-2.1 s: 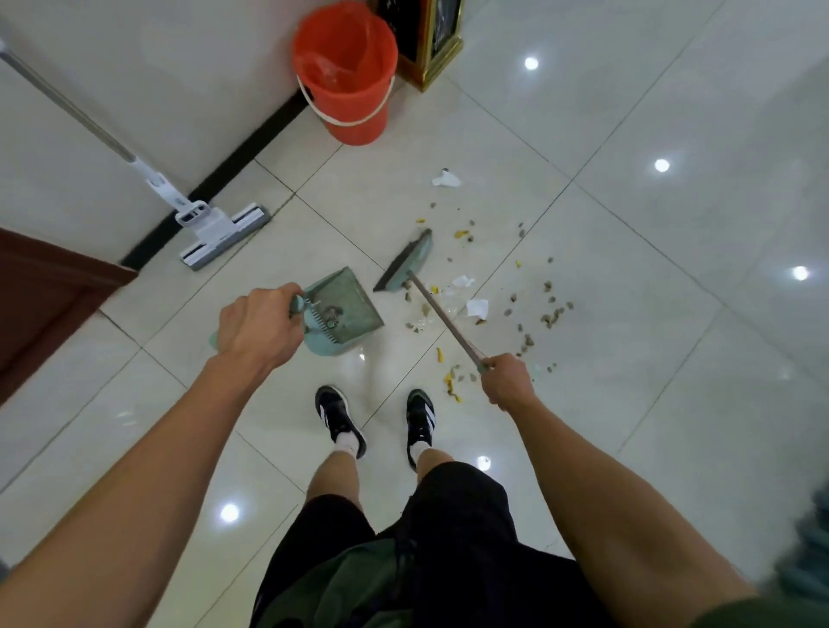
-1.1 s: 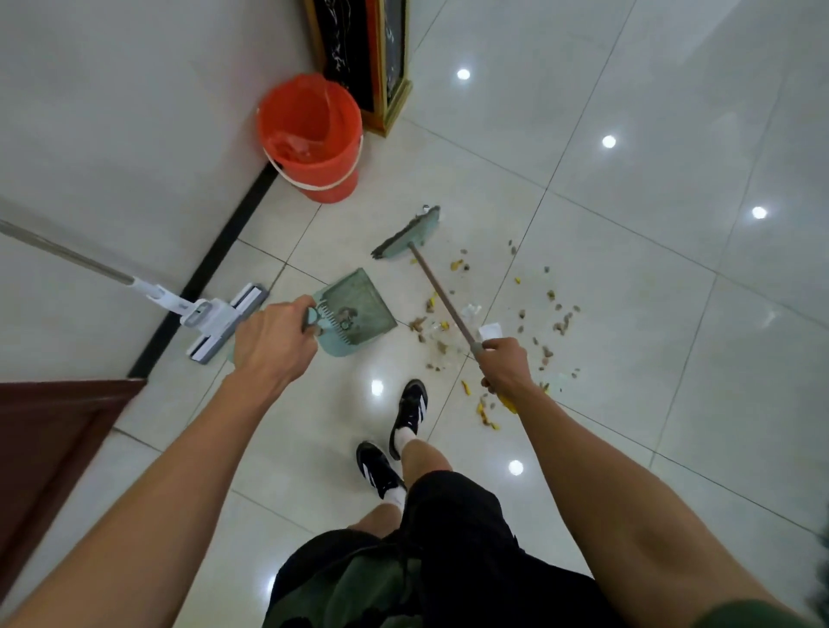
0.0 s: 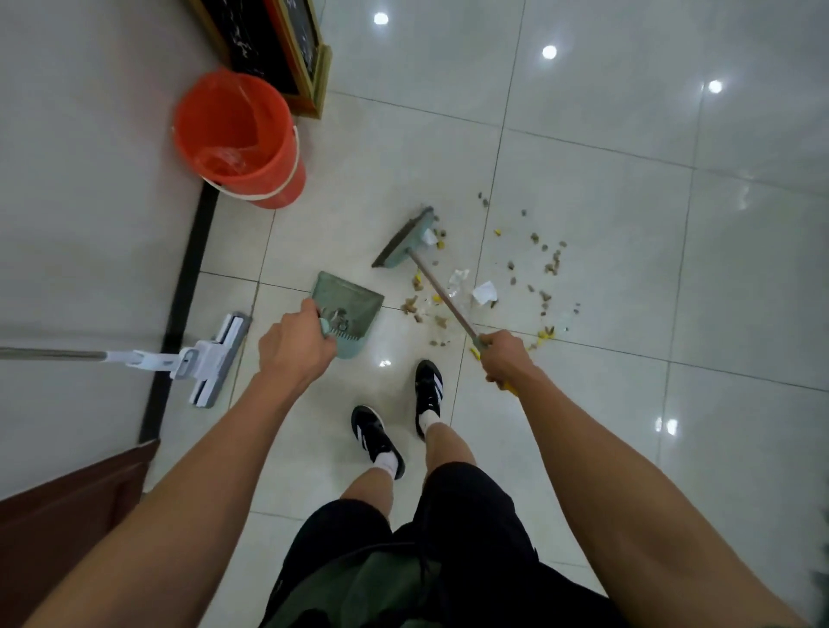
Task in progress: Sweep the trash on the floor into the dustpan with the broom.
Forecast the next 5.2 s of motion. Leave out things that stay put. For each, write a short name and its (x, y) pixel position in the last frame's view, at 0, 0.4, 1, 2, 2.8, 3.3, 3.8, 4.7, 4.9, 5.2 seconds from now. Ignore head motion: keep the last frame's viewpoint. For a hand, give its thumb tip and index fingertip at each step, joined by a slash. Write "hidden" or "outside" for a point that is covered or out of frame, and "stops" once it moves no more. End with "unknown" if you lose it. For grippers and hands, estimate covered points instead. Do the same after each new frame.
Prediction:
teal broom with metal handle: (426, 273) (443, 320) (412, 325) (553, 331) (468, 210) (498, 267) (514, 290) (499, 139) (511, 154) (518, 227)
teal long-handled dustpan: (342, 313) (325, 339) (317, 357) (457, 354) (400, 200) (412, 229) (418, 251) (424, 113) (436, 118) (447, 158)
litter of peels, shells and paper scraps: (479, 287) (478, 312) (475, 323) (573, 337) (509, 255) (515, 281) (503, 297) (503, 297) (503, 297) (510, 256)
left hand: (325, 332)/(313, 321) (304, 366)/(302, 361) (283, 394)/(291, 384) (422, 378)/(425, 357) (361, 217)/(375, 210) (373, 239)/(384, 236) (377, 256)/(394, 247) (390, 110)/(400, 113) (401, 114)/(412, 118) (418, 145)/(425, 151)
right hand: (492, 353)/(481, 341) (506, 411)/(500, 395) (488, 408)/(479, 401) (628, 427)/(613, 410) (507, 303)/(496, 299) (530, 376)/(527, 372) (531, 405)/(522, 396) (496, 228)/(495, 224) (499, 244)/(498, 240) (499, 325)/(502, 319)

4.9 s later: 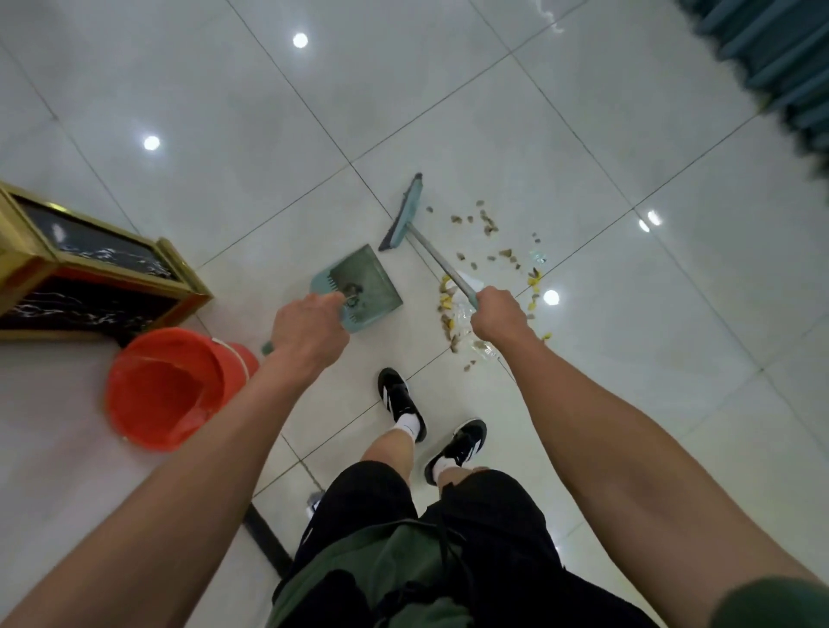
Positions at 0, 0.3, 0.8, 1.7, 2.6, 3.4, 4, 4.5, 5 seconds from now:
teal broom with metal handle: (425, 242) (484, 287) (536, 329) (462, 195) (529, 283) (535, 255) (504, 373) (469, 347) (475, 372)
teal long-handled dustpan: (356, 290) (399, 314) (454, 350) (379, 191) (450, 268) (452, 221) (437, 327) (386, 341) (383, 335)
litter of peels, shells and paper scraps: (477, 282) (498, 311) (531, 340) (485, 258) (515, 305) (504, 286) (498, 363) (480, 374) (488, 376)
left hand: (331, 317)/(338, 306) (370, 331)/(376, 325) (416, 354)/(423, 344) (346, 207)/(350, 207) (419, 261)/(425, 263) (417, 226)/(424, 222) (395, 319)/(402, 321) (334, 344)/(338, 345) (344, 340)/(351, 339)
right hand: (486, 318)/(480, 312) (547, 375)/(541, 363) (593, 434)/(575, 414) (495, 283)/(491, 276) (542, 398)/(538, 390) (517, 349)/(513, 338) (498, 482)/(494, 460) (478, 464)/(472, 445) (491, 493)/(485, 474)

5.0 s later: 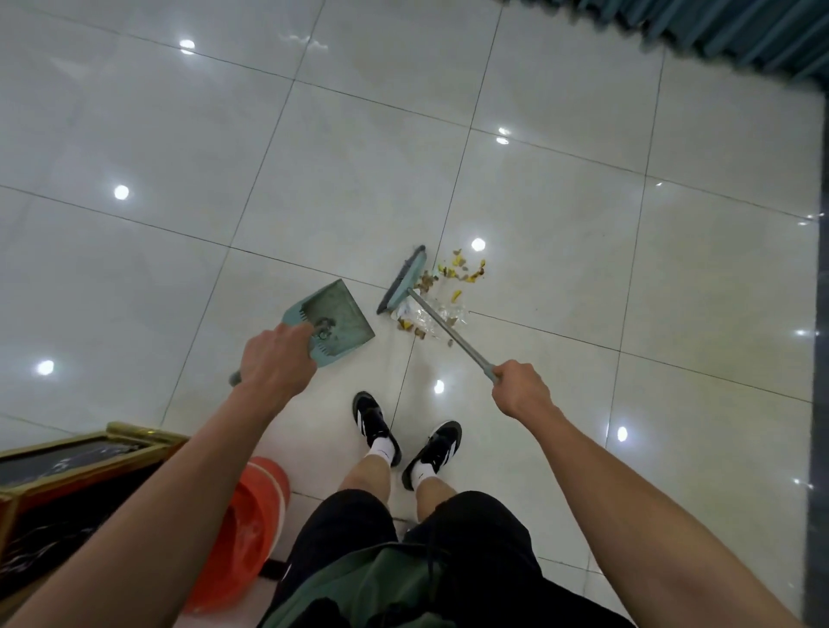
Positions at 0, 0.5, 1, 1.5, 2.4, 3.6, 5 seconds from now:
teal broom with metal handle: (427, 308) (451, 268) (460, 251) (485, 258) (455, 302) (389, 327) (397, 280)
teal long-handled dustpan: (329, 324) (363, 321) (370, 309) (372, 305) (358, 319) (340, 331) (337, 333)
litter of peels, shells and paper scraps: (435, 300) (437, 296) (437, 296) (437, 296) (422, 303) (371, 328) (356, 324)
left hand: (300, 348)/(307, 345) (327, 338)/(333, 335) (353, 337)/(360, 334) (337, 334)/(341, 335) (320, 329)/(326, 326) (299, 324)/(308, 323) (295, 378)/(298, 379)
right hand: (505, 384)/(493, 376) (522, 388)/(517, 397) (514, 396)/(510, 394) (520, 370)/(525, 365) (509, 394)/(511, 387) (472, 398)/(470, 407) (440, 329)/(436, 315)

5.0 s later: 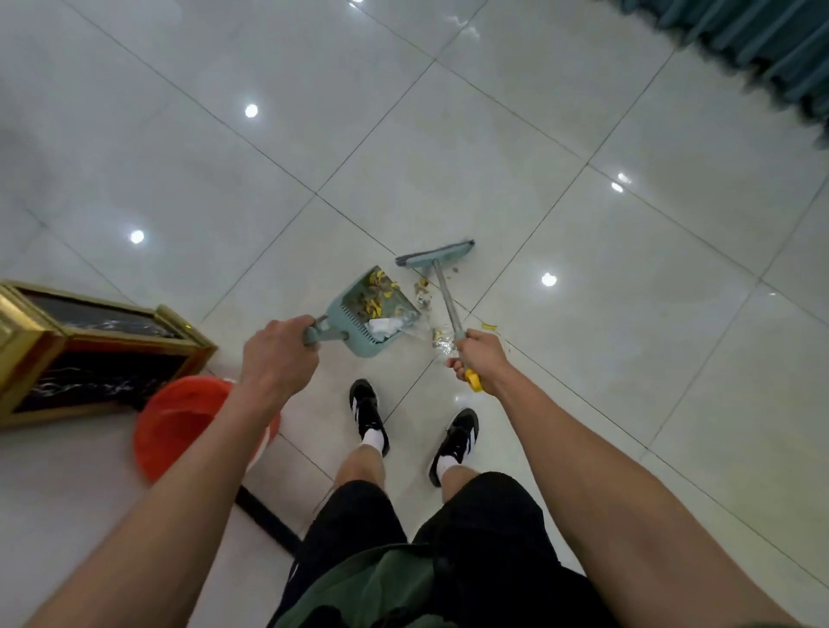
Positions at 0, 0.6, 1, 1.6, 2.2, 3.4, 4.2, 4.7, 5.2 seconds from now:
teal broom with metal handle: (444, 287) (444, 326) (455, 343) (462, 347) (528, 338) (428, 387) (403, 336) (387, 313) (422, 349)
teal long-handled dustpan: (365, 315) (358, 349) (364, 358) (371, 377) (405, 376) (383, 382) (348, 355) (330, 369) (341, 379)
litter of peels, shells and paper scraps: (387, 313) (376, 348) (382, 359) (391, 378) (426, 374) (396, 377) (358, 350) (338, 363) (347, 374)
left hand: (311, 340)/(313, 342) (303, 370)/(309, 365) (312, 364)/(322, 358) (332, 375)/(343, 372) (373, 366)/(379, 367) (341, 371)/(347, 372) (299, 375)/(304, 372) (281, 383)/(290, 378) (293, 391)/(301, 386)
right hand: (465, 351)/(467, 336) (491, 424)/(489, 404) (515, 443)/(515, 422) (528, 446)/(530, 432) (600, 496)/(592, 462) (484, 501)/(479, 484) (477, 468)/(473, 450) (434, 407)/(435, 406) (482, 433)/(484, 415)

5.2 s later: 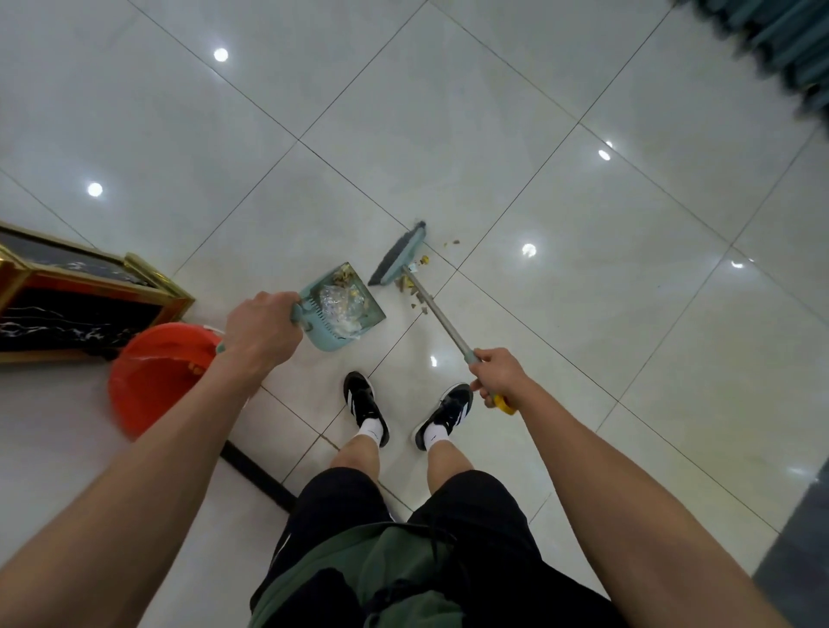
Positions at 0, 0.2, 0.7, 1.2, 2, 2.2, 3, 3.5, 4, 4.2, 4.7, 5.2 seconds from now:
teal broom with metal handle: (418, 286) (445, 300) (457, 299) (467, 315) (467, 263) (472, 265) (452, 304) (470, 267) (483, 297) (464, 310) (418, 341) (416, 315)
teal long-handled dustpan: (338, 308) (355, 310) (388, 327) (393, 343) (400, 321) (397, 322) (388, 338) (384, 333) (386, 326) (384, 325) (377, 342) (360, 345)
litter of peels, shells and paper scraps: (345, 304) (360, 306) (396, 323) (398, 338) (409, 317) (406, 316) (394, 334) (391, 329) (392, 322) (391, 321) (387, 338) (366, 341)
left hand: (289, 318)/(298, 313) (310, 320)/(317, 316) (335, 331)/(345, 327) (351, 347)/(354, 341) (352, 331)/(361, 326) (351, 336)/(358, 331) (340, 342)/(347, 338) (340, 339)/(344, 334) (347, 331)/(345, 320) (336, 337)/(336, 329) (332, 340)/(333, 337) (309, 359)/(315, 356)
right hand: (476, 366)/(477, 352) (512, 386)/(511, 370) (568, 372)/(558, 355) (580, 363)/(564, 358) (550, 347)/(548, 333) (514, 342)/(510, 339) (494, 395)/(487, 400) (546, 419)/(540, 391) (528, 390)/(522, 390) (521, 400)/(516, 405) (506, 429)/(493, 430) (519, 420)/(510, 421)

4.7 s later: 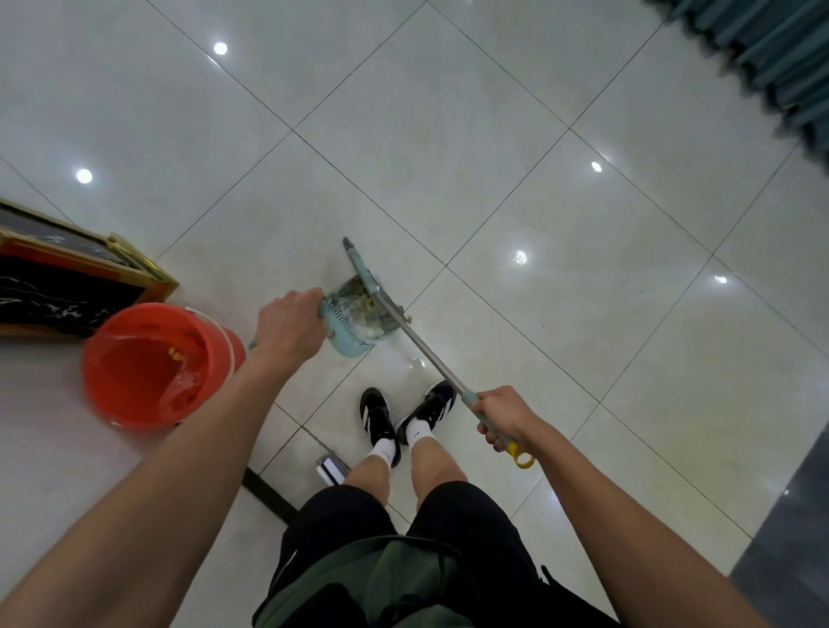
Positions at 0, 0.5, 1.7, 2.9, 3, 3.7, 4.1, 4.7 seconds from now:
teal broom with metal handle: (400, 321) (399, 293) (425, 320) (486, 341) (498, 328) (511, 278) (507, 306) (471, 337)
teal long-handled dustpan: (359, 317) (342, 320) (368, 385) (428, 411) (443, 407) (473, 375) (458, 368) (450, 391)
litter of peels, shells and paper scraps: (369, 315) (348, 316) (375, 377) (432, 403) (446, 399) (477, 367) (461, 362) (454, 383)
left hand: (314, 313)/(315, 311) (289, 331)/(295, 328) (321, 433)/(327, 422) (389, 456)/(391, 443) (406, 452)/(408, 437) (436, 415)/(437, 403) (422, 405)/(422, 397) (411, 436)/(413, 428)
right hand: (484, 410)/(472, 412) (497, 400)/(489, 402) (492, 378)/(486, 378) (589, 351)/(583, 349) (604, 337)/(595, 335) (626, 334)/(619, 332) (607, 344)/(604, 344) (620, 363)/(612, 363)

